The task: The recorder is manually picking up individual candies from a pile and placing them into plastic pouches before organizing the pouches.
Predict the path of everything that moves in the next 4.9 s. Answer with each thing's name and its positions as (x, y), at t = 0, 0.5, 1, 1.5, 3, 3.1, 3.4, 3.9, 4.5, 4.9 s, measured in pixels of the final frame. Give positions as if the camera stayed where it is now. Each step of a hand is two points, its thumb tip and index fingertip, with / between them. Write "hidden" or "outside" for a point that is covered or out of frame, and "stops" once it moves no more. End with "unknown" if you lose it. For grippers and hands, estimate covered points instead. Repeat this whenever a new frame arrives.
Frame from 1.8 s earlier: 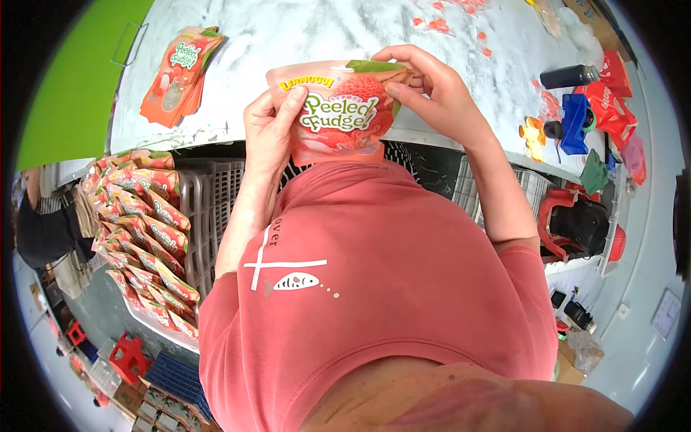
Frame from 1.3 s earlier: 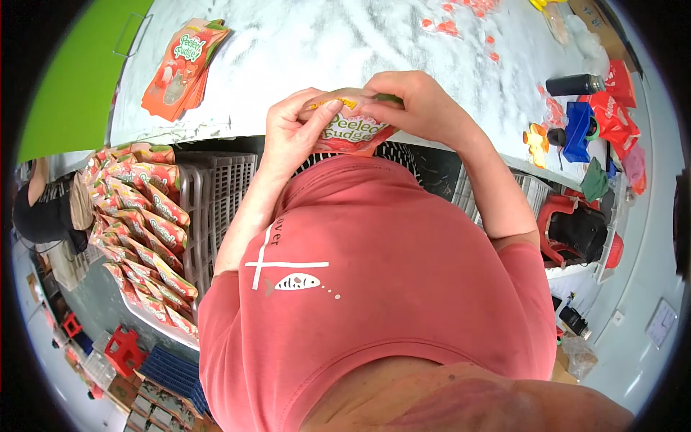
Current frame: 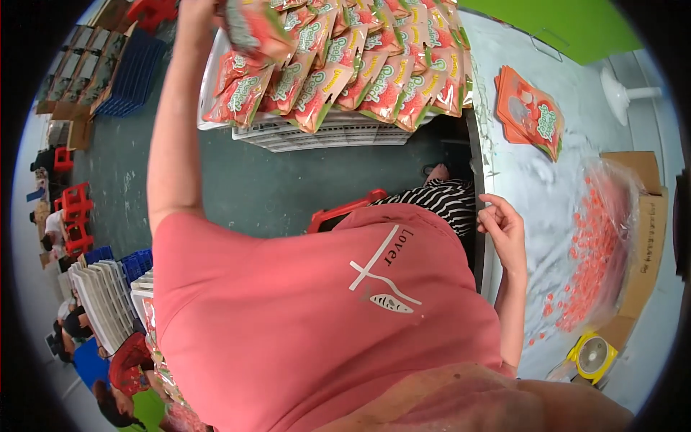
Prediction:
red Peeled Fudge pouch: (533, 112) (533, 112) (533, 112) (524, 110) (497, 203) (497, 203) (498, 211) (506, 220) (498, 218) (525, 239)
left hand: outside (241, 23)/(222, 18) (245, 32)/(233, 37) (241, 30)/(222, 30) (502, 247)/(497, 240) (504, 246)/(498, 239) (503, 241)/(495, 234) (500, 255)/(494, 251) (500, 262)/(496, 258) (506, 275)/(500, 271)
right hand: (482, 212)/(479, 198) (465, 219)/(462, 210) (486, 196)/(482, 189) (542, 141)/(554, 146) (495, 249)/(494, 248) (495, 250)/(493, 248) (500, 254)/(498, 256) (506, 255)/(518, 253) (504, 256)/(502, 244) (513, 255)/(513, 247)

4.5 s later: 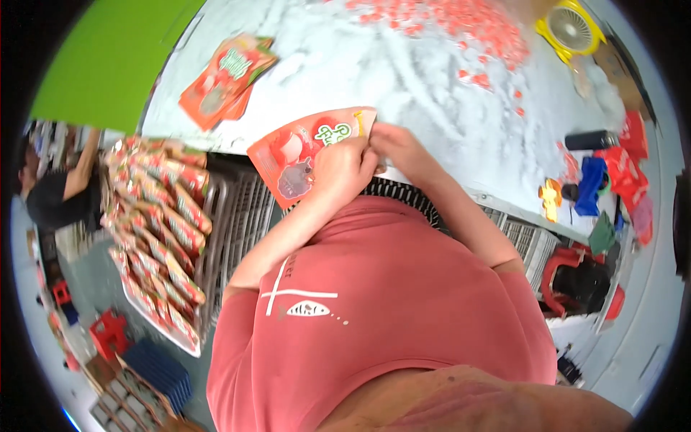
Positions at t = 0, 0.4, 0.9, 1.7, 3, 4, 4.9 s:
red Peeled Fudge pouch: (310, 152) (340, 123) (358, 136) (345, 177) (328, 192) (343, 207) (336, 208)
cluster of wrapped red candies: hidden hidden hidden hidden (403, 62) (318, 79) (318, 79)
left hand: (374, 153)/(368, 155) (384, 154)/(378, 160) (397, 178)/(393, 160) (335, 169)/(332, 172) (311, 185)/(313, 169) (315, 204)/(326, 187) (312, 203)/(321, 191)
right hand: (371, 143)/(358, 140) (368, 134)/(356, 133) (370, 134)/(353, 123) (506, 106)/(516, 95) (407, 71)/(406, 50) (365, 88)/(359, 75) (421, 104)/(418, 95)

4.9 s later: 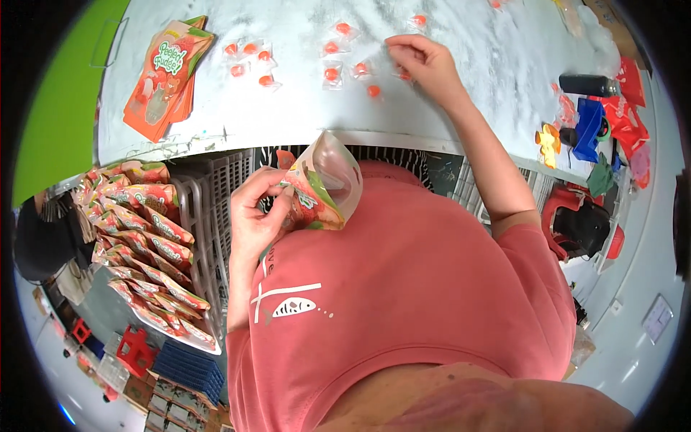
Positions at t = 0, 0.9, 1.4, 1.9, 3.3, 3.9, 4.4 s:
cluster of wrapped red candies: (348, 63) (299, 68) (308, 66) stops
right hand: (393, 53)/(387, 43) (324, 64)/(322, 25) outside (421, 12)/(416, 4) outside (472, 41)/(470, 30) (458, 50)/(455, 34)

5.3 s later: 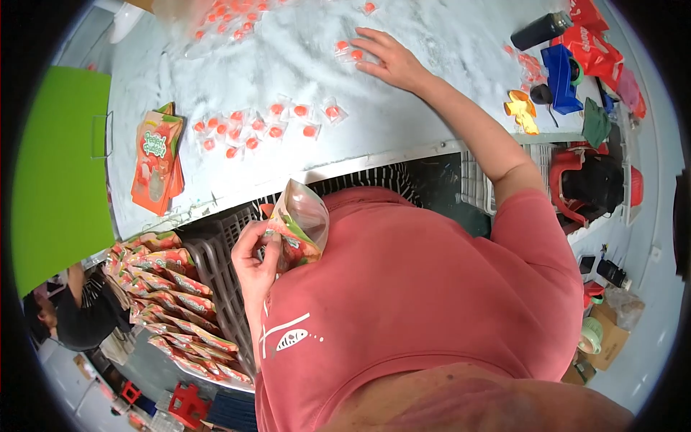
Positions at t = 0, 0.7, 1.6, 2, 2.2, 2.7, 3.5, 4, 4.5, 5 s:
red Peeled Fudge pouch: (295, 229) (295, 225) (294, 221) (292, 221) (292, 220) (292, 217) (291, 212) stops
handful of wrapped red candies: (355, 52) (345, 78) (351, 78) stops
left hand: (276, 237)/(275, 226) (277, 235)/(276, 223) (277, 230)/(276, 218) (277, 228)/(275, 216) (276, 226)/(275, 214) (277, 223)/(275, 212) (276, 218)/(273, 206) (275, 215)/(274, 204) stops
right hand: (360, 63)/(352, 41) (342, 86)/(331, 67) (345, 83)/(338, 72) stops

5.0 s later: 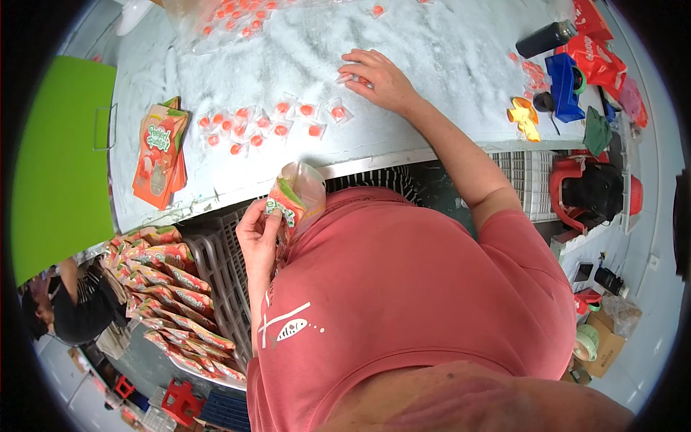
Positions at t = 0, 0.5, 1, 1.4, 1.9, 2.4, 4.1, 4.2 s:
red Peeled Fudge pouch: (293, 206) (293, 205) (293, 205) (290, 208) (284, 208) (289, 209) (278, 208) (279, 207)
handful of wrapped red candies: (357, 79) (357, 79) (354, 80) (374, 60) (383, 66) (379, 68) (386, 105) (386, 105)
left hand: (277, 210)/(276, 200) (278, 212)/(277, 200) (275, 211)/(274, 200) (273, 218)/(272, 206) (269, 217)/(267, 208) (272, 217)/(272, 207) (264, 214)/(261, 203) (264, 214)/(261, 203)
right hand: (349, 83)/(345, 72) (352, 80)/(345, 69) (351, 81)/(340, 67) (365, 62)/(363, 51) (407, 45)/(403, 34) (391, 64)/(391, 48) (425, 71)/(418, 60) (435, 69)/(425, 58)

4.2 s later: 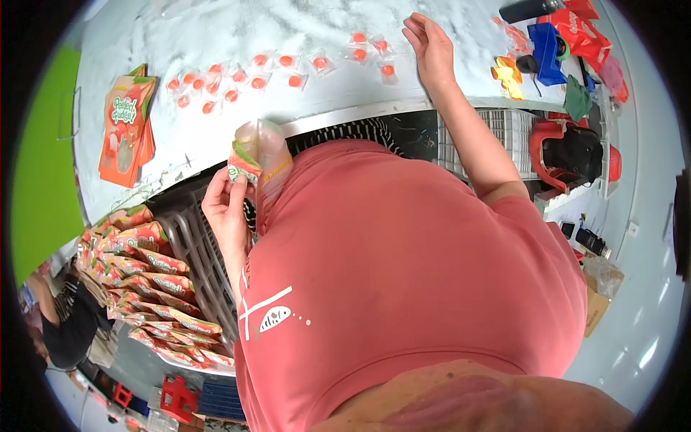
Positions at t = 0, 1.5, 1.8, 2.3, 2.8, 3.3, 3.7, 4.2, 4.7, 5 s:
red Peeled Fudge pouch: (258, 165) (260, 170) (257, 172) (263, 169) (259, 176) (274, 173) (276, 139) (299, 107) (309, 99) (310, 99)
handful of wrapped red candies: (373, 54) (373, 54) (333, 62) (319, 66) (325, 34) (329, 26) (312, 46) (318, 40) (330, 16) (338, 31)
left hand: (242, 175)/(238, 163) (244, 184)/(241, 173) (242, 184)/(240, 173) (246, 182)/(243, 170) (239, 193)/(233, 182) (247, 190)/(243, 176) (250, 159)/(247, 146) (267, 120)/(263, 109) (278, 116)/(273, 104) (277, 114)/(270, 104)
right hand: (421, 24)/(410, 15) (291, 77)/(279, 57) (343, 75)/(344, 36) (303, 90)/(287, 63) (309, 43)/(310, 30) (314, 28)/(314, 23) (296, 57)/(300, 50) (296, 40)/(289, 45) outside/(284, 17) (304, 2)/(286, 21)

